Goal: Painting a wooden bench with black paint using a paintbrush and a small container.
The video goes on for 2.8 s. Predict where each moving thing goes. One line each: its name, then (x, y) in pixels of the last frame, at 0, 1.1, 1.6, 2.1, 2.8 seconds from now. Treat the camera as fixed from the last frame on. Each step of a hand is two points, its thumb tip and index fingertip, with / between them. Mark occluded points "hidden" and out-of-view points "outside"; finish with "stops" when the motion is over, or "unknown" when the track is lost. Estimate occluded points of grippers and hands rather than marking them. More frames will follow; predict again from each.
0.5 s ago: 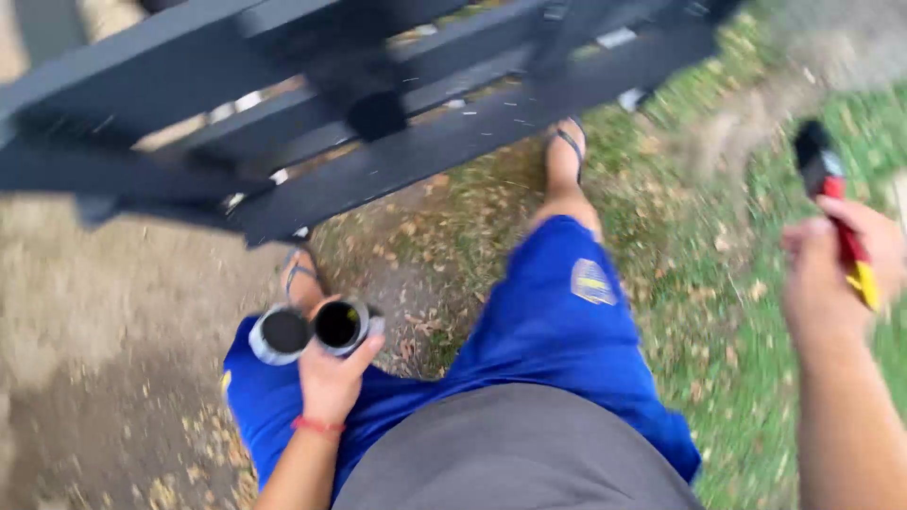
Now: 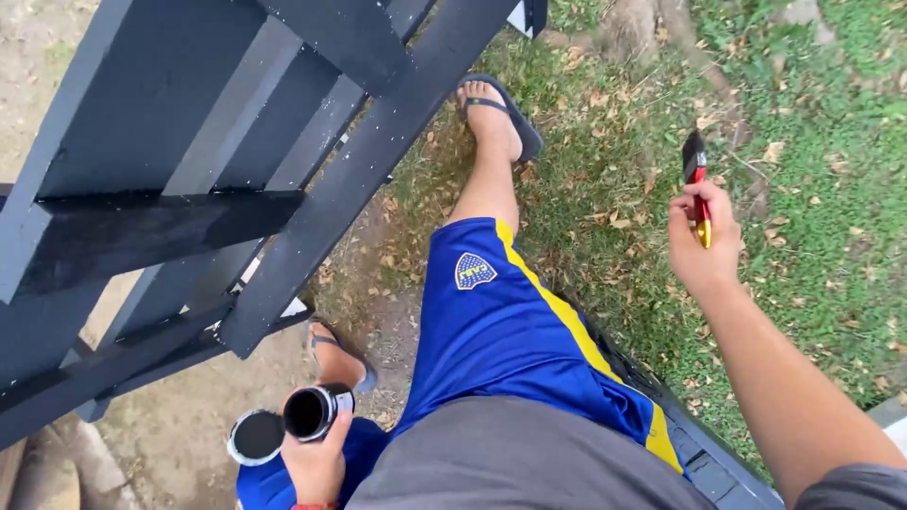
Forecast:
small black paint container with hinged white lid: (312, 412) (334, 436) outside outside outside
paintbrush with red and yellow handle: (699, 184) (629, 283) outside outside outside
left hand: (345, 410)/(308, 392) (375, 427)/(299, 399) outside outside outside
right hand: (678, 211)/(682, 190) (617, 263)/(602, 251) outside outside outside

